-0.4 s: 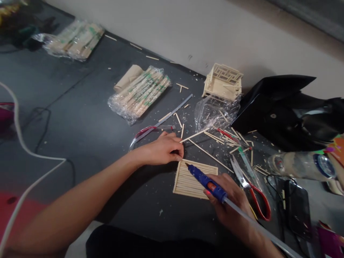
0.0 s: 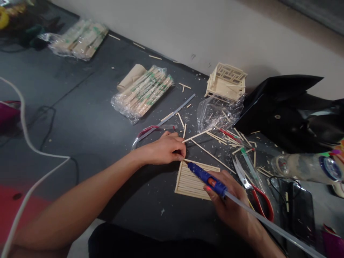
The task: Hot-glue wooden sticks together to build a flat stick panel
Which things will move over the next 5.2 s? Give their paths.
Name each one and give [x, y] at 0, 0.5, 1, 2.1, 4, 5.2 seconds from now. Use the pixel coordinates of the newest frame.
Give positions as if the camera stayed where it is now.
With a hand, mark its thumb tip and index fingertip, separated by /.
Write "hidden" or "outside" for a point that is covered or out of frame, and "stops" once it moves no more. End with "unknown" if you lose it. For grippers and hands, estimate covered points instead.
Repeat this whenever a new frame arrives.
blue hot glue gun: [209, 180] [215, 183] [228, 187] [246, 194] [335, 173] [337, 174]
thin wooden stick: [196, 135] [196, 136] [196, 135] [196, 135] [210, 166] [210, 165]
left hand: [183, 160]/[180, 161] [183, 159]/[180, 161] [183, 159]/[179, 161] [184, 159]/[180, 161] [193, 178]/[181, 180] [193, 176]/[180, 177]
right hand: [207, 185]/[204, 175] [213, 188]/[210, 178] [227, 193]/[222, 183] [244, 201]/[241, 191] outside outside

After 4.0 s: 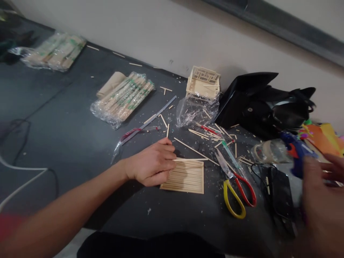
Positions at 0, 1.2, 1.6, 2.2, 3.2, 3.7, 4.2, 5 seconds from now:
thin wooden stick: [190, 160] [189, 158] [189, 164] [183, 159] stops
left hand: [174, 173]/[163, 176] [173, 171]/[162, 174] [174, 176]/[162, 179] [164, 158]/[161, 162] [170, 157]/[167, 159] [171, 157]/[167, 159] [171, 156]/[167, 159] [171, 158]/[170, 159]
right hand: [305, 155]/[314, 147] [312, 155]/[308, 161] [263, 180]/[260, 166] [201, 163]/[195, 162] [196, 164]/[188, 161] [208, 158]/[204, 158] [203, 160]/[199, 163] [202, 160]/[199, 163]

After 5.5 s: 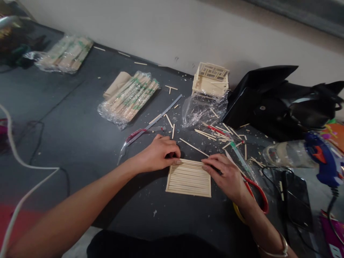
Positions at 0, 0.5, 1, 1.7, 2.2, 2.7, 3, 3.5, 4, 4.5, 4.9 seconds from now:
flat wooden stick panel: [189, 178] [189, 178] [189, 178] [189, 178] [189, 178] [184, 178] [184, 177] [184, 166] [182, 165] [174, 167] [178, 172]
thin wooden stick: [191, 162] [190, 162] [191, 162] [191, 162] [191, 162] [184, 161] [184, 161] [177, 150] [168, 159] [158, 168] [170, 184]
left hand: [181, 162]/[176, 161] [179, 159]/[176, 162] [178, 159]/[175, 161] [182, 159]/[180, 162] [183, 159]/[179, 162] [185, 163]/[176, 160] [184, 162]/[178, 163] [176, 153]/[170, 157] [172, 153]/[191, 140] [174, 145]/[178, 138] [167, 148]/[166, 150]
right hand: [205, 163]/[200, 162] [204, 162]/[199, 165] [204, 162]/[199, 164] [201, 162]/[196, 165] [201, 162]/[196, 161] [205, 161]/[202, 158] [201, 162]/[197, 162] [205, 163]/[205, 160] [207, 163]/[198, 154] [181, 207]/[181, 188] [203, 175]/[197, 178]

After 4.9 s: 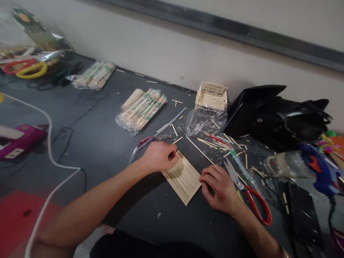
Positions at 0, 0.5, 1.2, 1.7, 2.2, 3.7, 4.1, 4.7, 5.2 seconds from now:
blue hot glue gun: [319, 167] [319, 167] [319, 167] [319, 167] [319, 167] [330, 174] [230, 158] [197, 168] [194, 168]
thin wooden stick: [174, 188] [173, 192] [185, 192] stops
long wooden stick: [205, 156] [205, 156] [202, 157] [198, 161] [196, 163] [204, 175] [201, 175] [193, 172] hidden
left hand: [172, 154]/[171, 156] [181, 157]/[178, 160] [181, 156]/[177, 159] [171, 143]/[175, 145] [173, 154]/[175, 159] [175, 165]/[176, 162] stops
right hand: [205, 180]/[199, 183] [209, 170]/[204, 171] [212, 165]/[211, 167] [217, 166]/[211, 168] [219, 169]/[212, 170] [324, 189]/[303, 183] [222, 172]/[219, 167] [196, 175]/[195, 171] [194, 175]/[191, 167]

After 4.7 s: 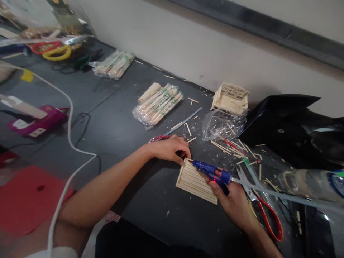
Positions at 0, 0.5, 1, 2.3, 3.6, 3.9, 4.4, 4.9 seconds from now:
blue hot glue gun: [213, 173] [209, 172] [214, 176] [217, 178] [217, 178] [219, 179] [220, 179] [217, 178]
flat wooden stick panel: [198, 182] [198, 182] [201, 186] stops
thin wooden stick: [196, 195] [196, 195] [200, 200] [203, 200] stops
left hand: [187, 166]/[187, 162] [188, 165]/[187, 162] [194, 169]/[191, 167] stops
right hand: [211, 179]/[207, 175] [208, 179]/[204, 170] [212, 183]/[208, 175] [215, 185]/[211, 175] [215, 185]/[211, 177] [217, 185]/[213, 179] [218, 185]/[213, 178] [216, 185]/[211, 176]

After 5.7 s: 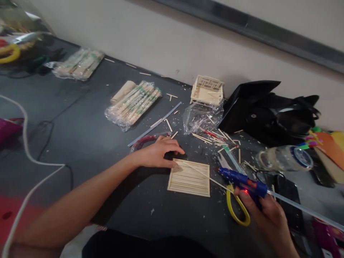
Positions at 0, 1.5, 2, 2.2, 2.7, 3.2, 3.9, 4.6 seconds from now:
blue hot glue gun: [245, 183] [235, 179] [235, 179] [235, 179] [235, 179] [235, 178] [231, 177] [234, 177]
left hand: [180, 169]/[183, 157] [180, 174]/[184, 164] [181, 173]/[187, 164] stops
right hand: [239, 193]/[235, 189] [232, 187]/[228, 186] [231, 186]/[228, 185] [230, 185]/[228, 186] [231, 184]/[228, 186] [231, 184]/[228, 186] [227, 182]/[224, 185] [231, 183]/[228, 185]

